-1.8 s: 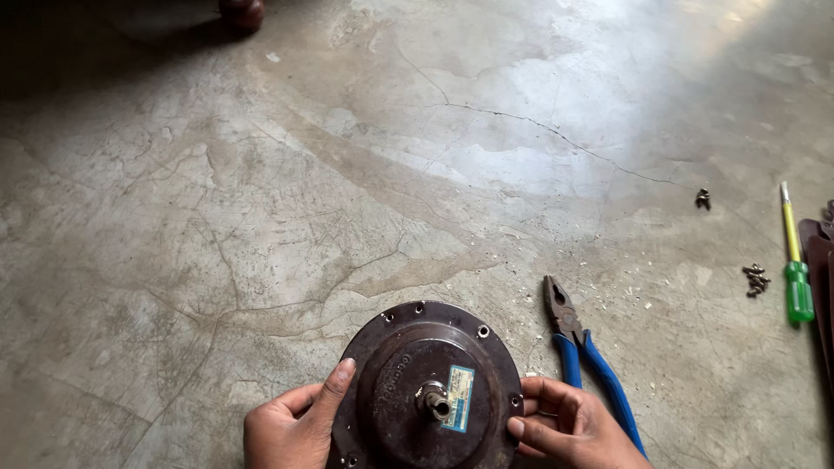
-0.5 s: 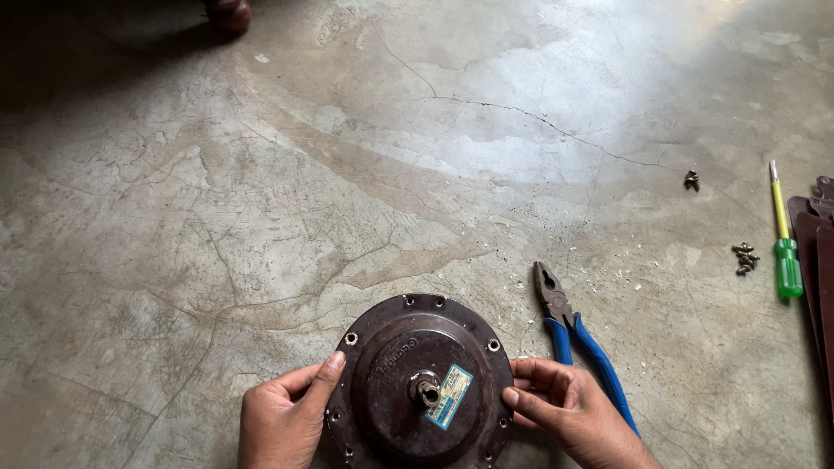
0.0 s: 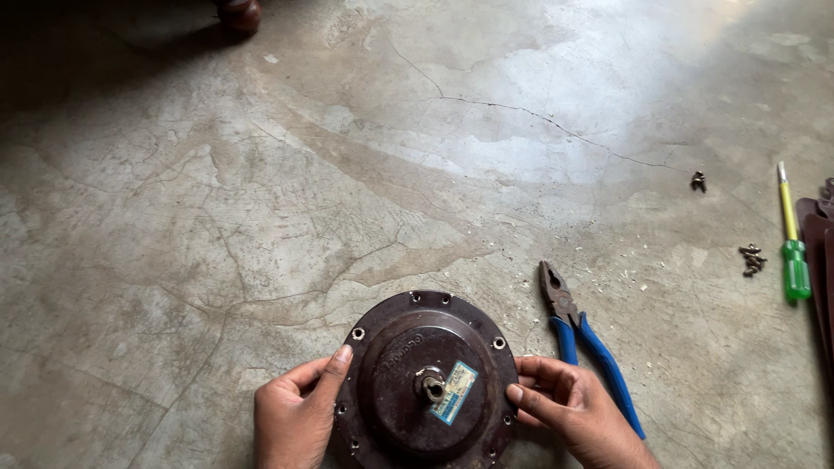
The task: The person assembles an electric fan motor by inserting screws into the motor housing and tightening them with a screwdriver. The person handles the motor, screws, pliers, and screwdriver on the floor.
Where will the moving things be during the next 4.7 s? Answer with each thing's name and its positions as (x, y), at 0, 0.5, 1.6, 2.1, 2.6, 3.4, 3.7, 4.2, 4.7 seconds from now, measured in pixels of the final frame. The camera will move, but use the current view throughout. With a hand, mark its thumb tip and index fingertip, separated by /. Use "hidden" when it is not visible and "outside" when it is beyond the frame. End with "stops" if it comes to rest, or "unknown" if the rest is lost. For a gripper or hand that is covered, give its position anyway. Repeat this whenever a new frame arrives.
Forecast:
round brown fan motor housing: (425, 383) (436, 379) (445, 391) (443, 385) (441, 382) (439, 371) (434, 378) (443, 384) (426, 362)
left hand: (347, 353)/(345, 363) (349, 366)/(360, 374) (348, 360)/(354, 337) (345, 356)/(367, 340) (346, 354)/(365, 344) (352, 351)/(354, 330) (350, 378)/(344, 353) (474, 403)/(452, 328) (455, 354)/(444, 312)
right hand: (512, 382)/(507, 370) (525, 379)/(518, 369) (523, 363)/(507, 342) (521, 362)/(500, 340) (519, 360)/(498, 337) (513, 360)/(507, 322) (507, 367)/(513, 325) (526, 359)/(509, 330) (500, 362)/(502, 326)

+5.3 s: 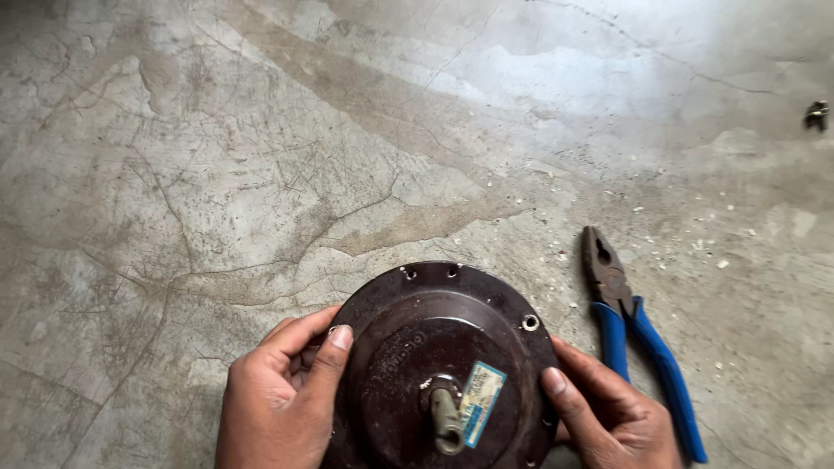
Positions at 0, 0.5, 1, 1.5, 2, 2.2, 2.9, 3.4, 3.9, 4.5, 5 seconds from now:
round brown fan motor housing: (440, 382) (457, 340) (455, 344) (448, 369) (444, 382) (448, 377) (448, 373) (461, 381) (462, 389) (455, 401) (461, 405)
left hand: (347, 329)/(346, 309) (354, 315)/(360, 283) (353, 315)/(357, 285) (346, 323)/(352, 303) (469, 438)/(425, 308) (481, 431)/(456, 331) (474, 402)/(466, 309) (474, 395)/(463, 300) (485, 406)/(470, 315) (454, 379)/(468, 318) (454, 368)/(472, 314)
right hand: (552, 376)/(553, 349) (583, 353)/(573, 312) (575, 352)/(569, 312) (560, 359)/(559, 318) (513, 409)/(553, 307) outside/(557, 307) (542, 378)/(558, 307) (583, 380)/(560, 336) (600, 388)/(598, 387) (590, 389)/(575, 370) (592, 389)/(593, 397)

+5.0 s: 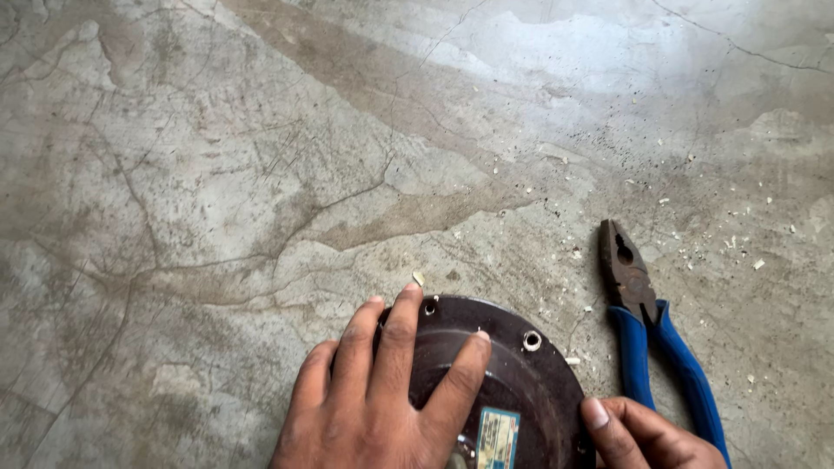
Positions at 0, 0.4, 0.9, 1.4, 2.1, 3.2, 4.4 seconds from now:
round brown fan motor housing: (460, 427) (454, 429) (451, 429) (447, 428) (453, 432) (471, 448) (456, 427)
left hand: (456, 400)/(476, 341) (446, 402)/(481, 343) (444, 404)/(475, 347) (441, 434)/(464, 341) (441, 418)/(469, 343) (402, 344)/(397, 349) (392, 328)/(388, 322)
right hand: (593, 407)/(593, 415) (592, 419)/outside (579, 412)/(573, 401) (567, 422)/(572, 409) (563, 416)/(571, 421) (589, 405)/(575, 385) (553, 393)/(557, 344)

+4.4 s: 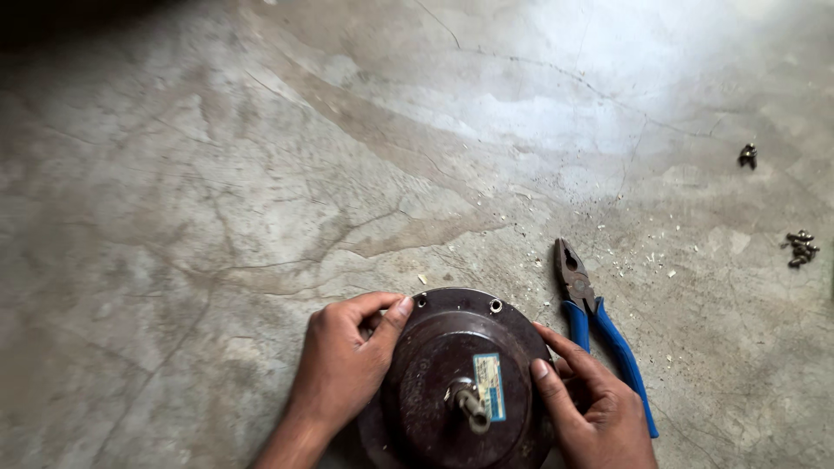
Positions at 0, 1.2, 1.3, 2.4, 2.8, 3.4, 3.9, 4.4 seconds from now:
round brown fan motor housing: (456, 388) (466, 345) (467, 351) (457, 330) (438, 322) (452, 375) (462, 358) (463, 359)
blue-handled pliers: (581, 300) (581, 300) (581, 300) (581, 300) (581, 300) (581, 300) (581, 300) (596, 292)
left hand: (407, 302)/(402, 301) (302, 350)/(381, 310) (303, 358)/(378, 313) (373, 383)/(364, 324) (365, 377)/(353, 323) outside outside/(479, 391) outside/(469, 374)
right hand: (536, 366)/(540, 329) outside/(522, 383) outside/(525, 369) outside/(526, 407) outside/(625, 466) outside (614, 454)/(587, 414) (618, 439)/(618, 392)

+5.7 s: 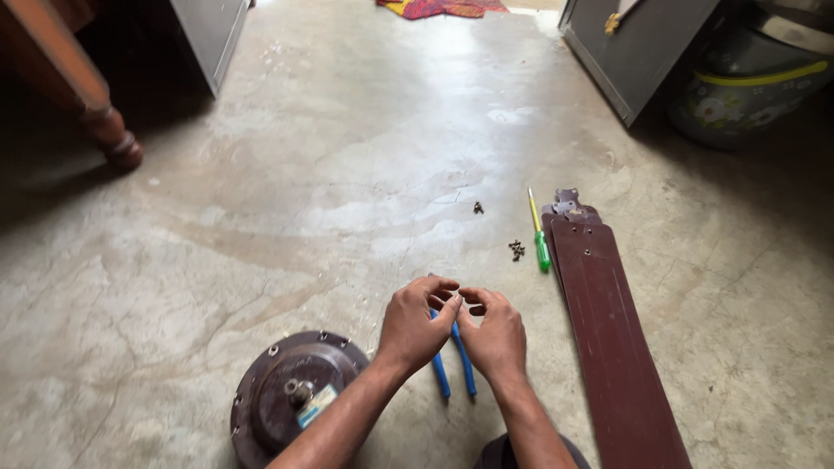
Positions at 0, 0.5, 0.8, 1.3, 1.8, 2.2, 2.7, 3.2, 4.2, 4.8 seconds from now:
small bunch of metal screws: (478, 207) (478, 207) (478, 207) (478, 207) (478, 207) hidden hidden hidden (282, 404) outside
left hand: (457, 298)/(455, 287) (492, 255)/(490, 251) (493, 248)/(496, 243) (489, 235)/(492, 231) (480, 225)/(486, 194) (476, 217)/(479, 215) (466, 256)/(467, 250) (462, 265)/(463, 261) (229, 427)/(247, 410) outside
right hand: (458, 305)/(464, 293) (512, 262)/(515, 257) (518, 266)/(519, 254) (502, 269)/(507, 257) (491, 254)/(503, 224) (490, 250)/(503, 220) (484, 246)/(499, 222) (480, 245)/(497, 224) (339, 368)/(263, 342) outside

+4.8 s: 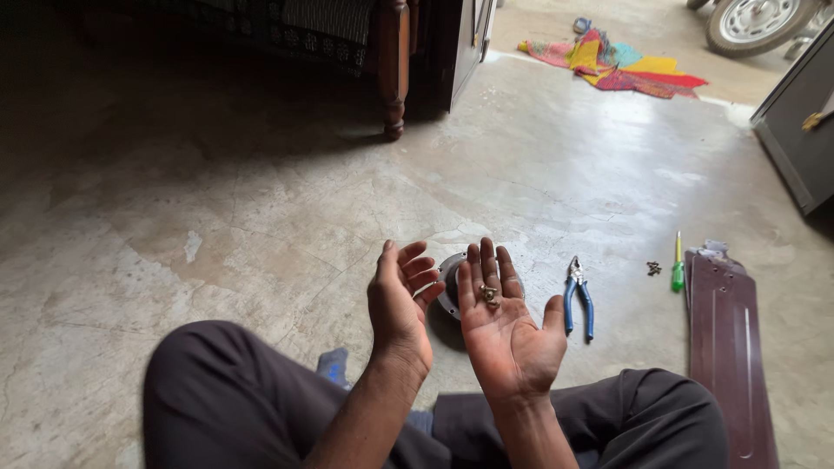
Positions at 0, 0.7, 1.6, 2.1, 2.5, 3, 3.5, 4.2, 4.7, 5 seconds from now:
round brown fan motor housing: (453, 283) (453, 283) (453, 283) (453, 283) (453, 283) (453, 283) (482, 259) (483, 272) stops
small bunch of metal screws: (489, 296) hidden (474, 314) (496, 369) (509, 401) (500, 397) stops
single metal screw: hidden hidden (480, 309) (513, 325) (524, 311) (521, 291) (518, 287) (520, 289) (518, 288) hidden
left hand: (391, 246)/(431, 247) (419, 316)/(476, 301) (431, 276)/(484, 280) (472, 339)/(495, 357) (494, 359)/(501, 380) (492, 267)/(487, 259) (488, 263)/(483, 264) (490, 322)/(481, 258) stops
right hand: (563, 296)/(499, 249) (585, 327)/(492, 276) (491, 315)/(489, 305) (518, 328)/(515, 328) (525, 313)/(524, 314) (523, 294)/(523, 292) stops

